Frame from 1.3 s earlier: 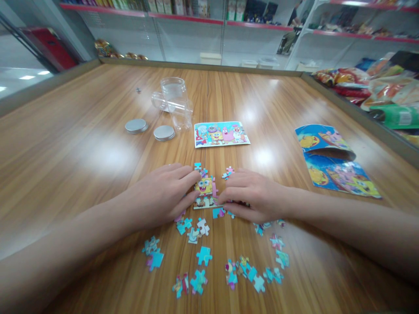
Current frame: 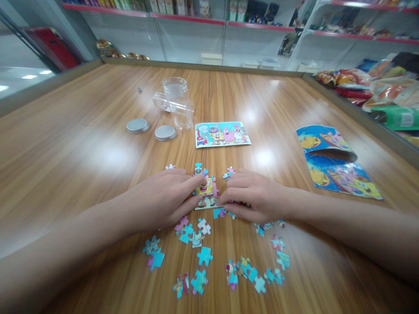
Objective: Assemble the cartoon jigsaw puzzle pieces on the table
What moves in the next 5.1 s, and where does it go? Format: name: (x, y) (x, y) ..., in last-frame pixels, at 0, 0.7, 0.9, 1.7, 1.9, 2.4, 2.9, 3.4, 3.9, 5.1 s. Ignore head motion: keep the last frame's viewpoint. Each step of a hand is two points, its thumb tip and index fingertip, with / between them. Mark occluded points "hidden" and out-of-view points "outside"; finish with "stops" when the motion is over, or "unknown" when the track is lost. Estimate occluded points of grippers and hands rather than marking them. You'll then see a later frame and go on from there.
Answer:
blue and pink puzzle piece: (219, 213) (219, 213) (219, 213) (219, 213) (219, 213) (219, 213) (219, 213) (220, 216) (235, 212) (228, 186)
right hand: (226, 207)/(222, 207) (225, 216)/(221, 208) (225, 214)/(221, 208) (225, 214)/(221, 207) (226, 218)/(221, 209) (224, 215)/(221, 207) (228, 206)/(222, 207) (226, 221)/(221, 215) (229, 221)/(234, 216) (232, 181)/(226, 181)

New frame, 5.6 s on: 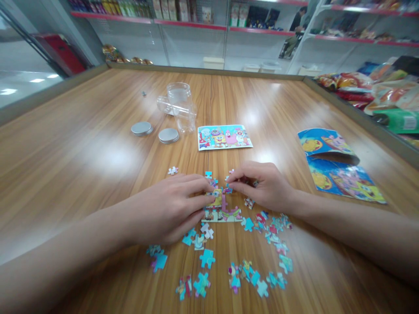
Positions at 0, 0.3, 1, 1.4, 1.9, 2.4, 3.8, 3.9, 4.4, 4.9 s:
partly assembled SpongeBob puzzle: (218, 207) (224, 214) (227, 215) (227, 215) (225, 211) (226, 209) (224, 202) stops
blue and pink puzzle piece: (228, 188) (227, 188) (224, 189) (223, 189) (234, 201) (236, 204) (242, 177) stops
left hand: (205, 211)/(220, 204) (208, 220)/(220, 214) (212, 221)/(223, 215) (211, 220)/(220, 217) (211, 211)/(221, 206) (210, 209)/(223, 204) (167, 188)/(164, 196) (161, 187)/(159, 194) (167, 197)/(163, 202) (172, 199)/(169, 201)
right hand: (230, 185)/(229, 183) (229, 186)/(229, 184) (230, 186)/(226, 188) (230, 188)/(226, 187) (238, 199)/(233, 201) (240, 201)/(234, 205) (243, 171)/(237, 170) stops

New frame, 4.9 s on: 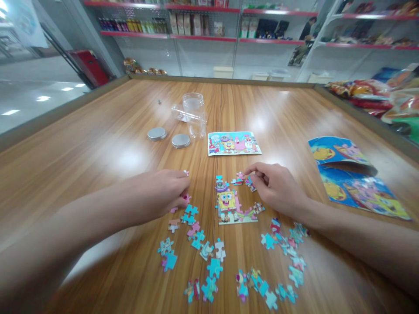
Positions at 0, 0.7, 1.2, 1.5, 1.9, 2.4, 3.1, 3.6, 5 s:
pink puzzle piece: (186, 198) (194, 199) (227, 186) (232, 189) (240, 194) (238, 188) (238, 198) (236, 198) (234, 197)
left hand: (182, 202)/(179, 203) (191, 196)/(189, 200) (218, 197)/(226, 197) (223, 218)/(231, 208) (220, 216)/(227, 208) (221, 218)/(223, 209) (221, 220)/(225, 209) (220, 220)/(222, 210) (195, 235)/(189, 222)
right hand: (253, 177)/(245, 178) (247, 183)/(243, 183) (242, 194)/(232, 193) (234, 230)/(234, 218) (239, 189)/(240, 194) (243, 188)/(234, 177) (237, 193)/(236, 192) (242, 200)/(231, 193) (240, 200)/(242, 204)

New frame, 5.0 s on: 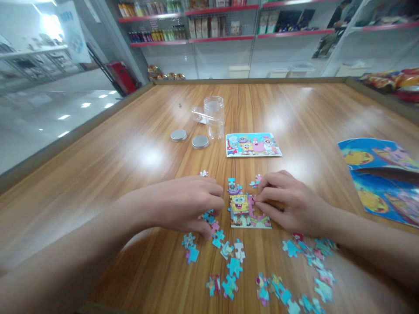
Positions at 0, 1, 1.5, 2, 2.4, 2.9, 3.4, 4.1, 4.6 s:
left hand: (214, 233)/(209, 220) (216, 218)/(214, 216) (240, 251)/(257, 228) (233, 238)/(251, 226) (234, 236)/(249, 227) (234, 235)/(254, 225) (233, 236)/(250, 227) (235, 234)/(248, 230) (237, 232)/(248, 230)
right hand: (260, 203)/(262, 207) (258, 204)/(261, 207) (259, 202)/(258, 205) (261, 227)/(266, 228) (258, 283)/(269, 266) (259, 277)/(270, 253) (263, 273)/(268, 259) (252, 240)/(244, 239) (249, 244)/(249, 241)

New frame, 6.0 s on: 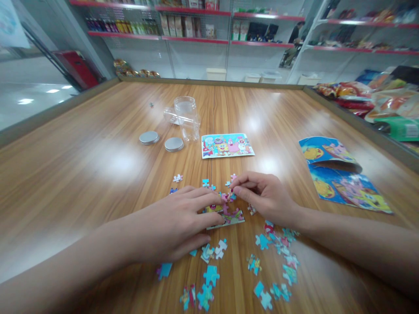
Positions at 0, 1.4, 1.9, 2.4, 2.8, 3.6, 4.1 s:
blue and pink puzzle piece: (232, 195) (231, 195) (233, 194) (235, 202) stops
pink puzzle piece: (226, 198) (230, 204) stops
left hand: (211, 235)/(223, 226) (204, 245)/(223, 239) (206, 243)/(224, 238) (207, 243)/(222, 238) (208, 242)/(224, 237) (212, 238)/(223, 235) (212, 237)/(223, 234)
right hand: (233, 190)/(230, 191) (234, 190)/(228, 193) (232, 195)/(231, 192) (236, 194)/(232, 199) (237, 195)/(233, 198) (236, 196)/(232, 200) (234, 197)/(232, 201)

